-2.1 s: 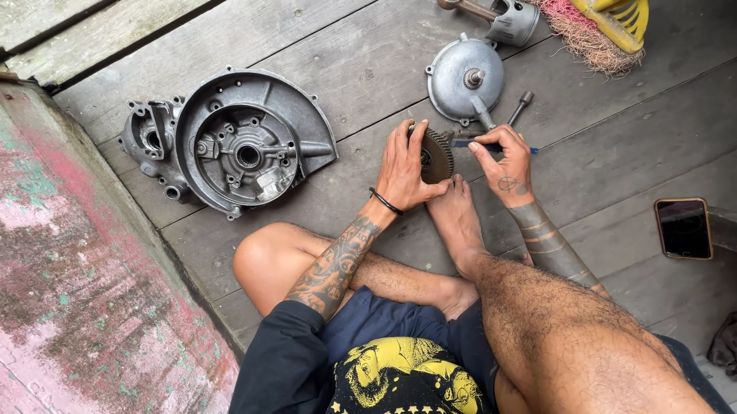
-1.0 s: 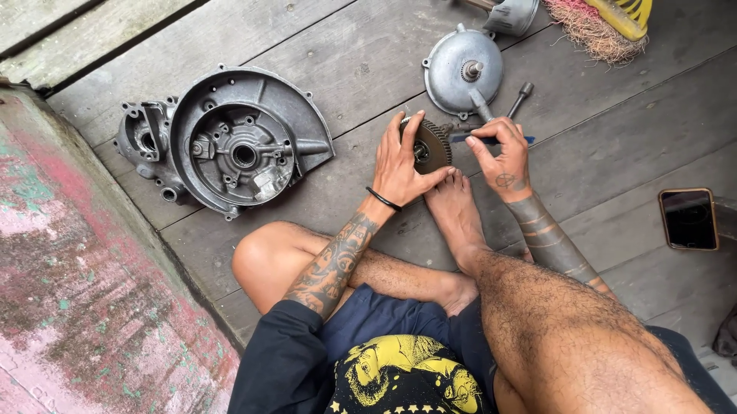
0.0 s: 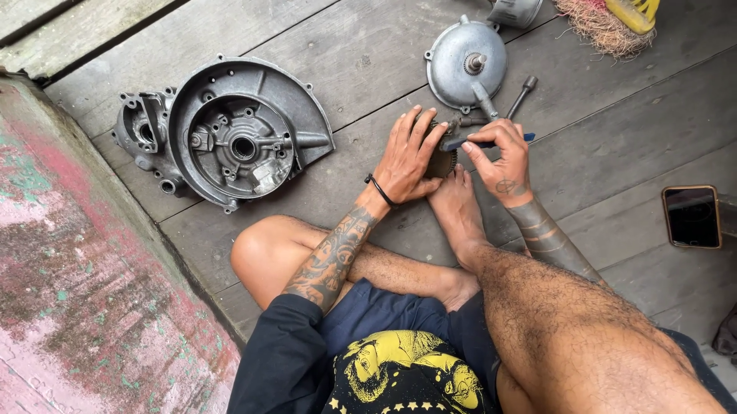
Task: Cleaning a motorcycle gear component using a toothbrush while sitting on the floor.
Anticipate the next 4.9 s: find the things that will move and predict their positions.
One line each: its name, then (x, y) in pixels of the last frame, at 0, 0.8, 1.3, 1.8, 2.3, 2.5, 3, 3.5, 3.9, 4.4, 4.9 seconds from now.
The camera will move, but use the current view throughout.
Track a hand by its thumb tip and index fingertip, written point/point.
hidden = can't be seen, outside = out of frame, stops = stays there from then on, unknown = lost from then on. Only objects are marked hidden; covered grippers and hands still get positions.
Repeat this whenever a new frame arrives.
dark metal gear on a shaft: (439, 158) (433, 147) (437, 151) (440, 152) (439, 149) (436, 150) (438, 147) (437, 147) stops
left hand: (433, 182)/(445, 122) (454, 175)/(423, 109) (435, 183)/(436, 115) (432, 182)/(443, 118) (430, 180)/(445, 116) (430, 181)/(442, 113) (432, 181)/(442, 111) (432, 180)/(440, 109) (432, 181)/(441, 110) (432, 176)/(431, 96) (433, 179)/(437, 104)
right hand: (466, 140)/(473, 137) (467, 137)/(473, 135) (474, 135)/(478, 132) (462, 152)/(465, 148) (462, 155)/(464, 150) (469, 141)/(470, 134) stops

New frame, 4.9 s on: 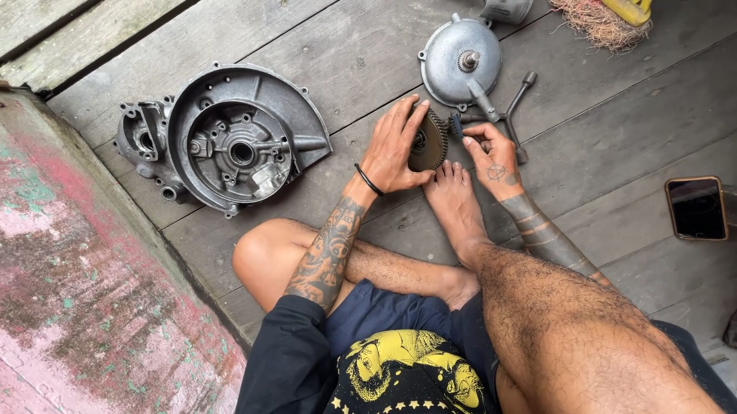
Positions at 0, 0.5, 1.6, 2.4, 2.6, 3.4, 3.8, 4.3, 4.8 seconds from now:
dark metal gear on a shaft: (426, 141) (422, 140) (423, 143) (423, 145) (422, 147) (421, 145) (417, 139) (412, 130) (407, 110)
left hand: (428, 176)/(427, 101) (426, 168)/(418, 96) (405, 159)/(414, 108) (409, 159)/(416, 111) (411, 158)/(417, 114) (411, 157)/(415, 112) (407, 151)/(407, 104) (402, 149)/(395, 94) (421, 150)/(402, 94)
right hand: (465, 139)/(460, 131) (464, 142)/(460, 134) (467, 144)/(465, 136) (467, 145)/(465, 136) (467, 145)/(465, 137) (468, 146)/(466, 138) (468, 148)/(466, 140) (469, 154)/(467, 144) (454, 167)/(449, 155)

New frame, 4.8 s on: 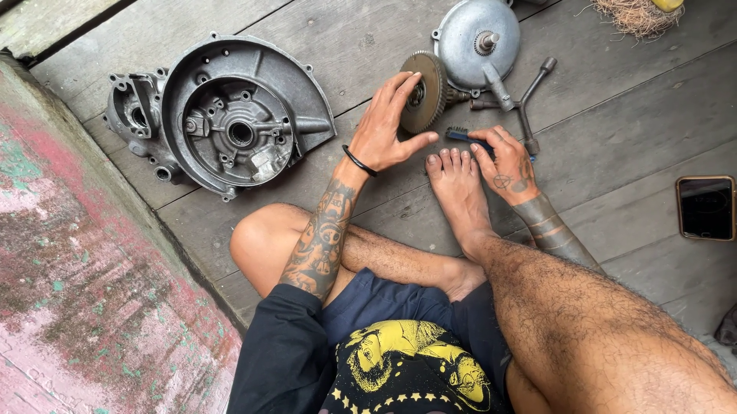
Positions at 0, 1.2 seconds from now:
dark blue toothbrush: (483, 141) (466, 143)
right hand: (465, 157)/(460, 143) (457, 111)/(460, 101)

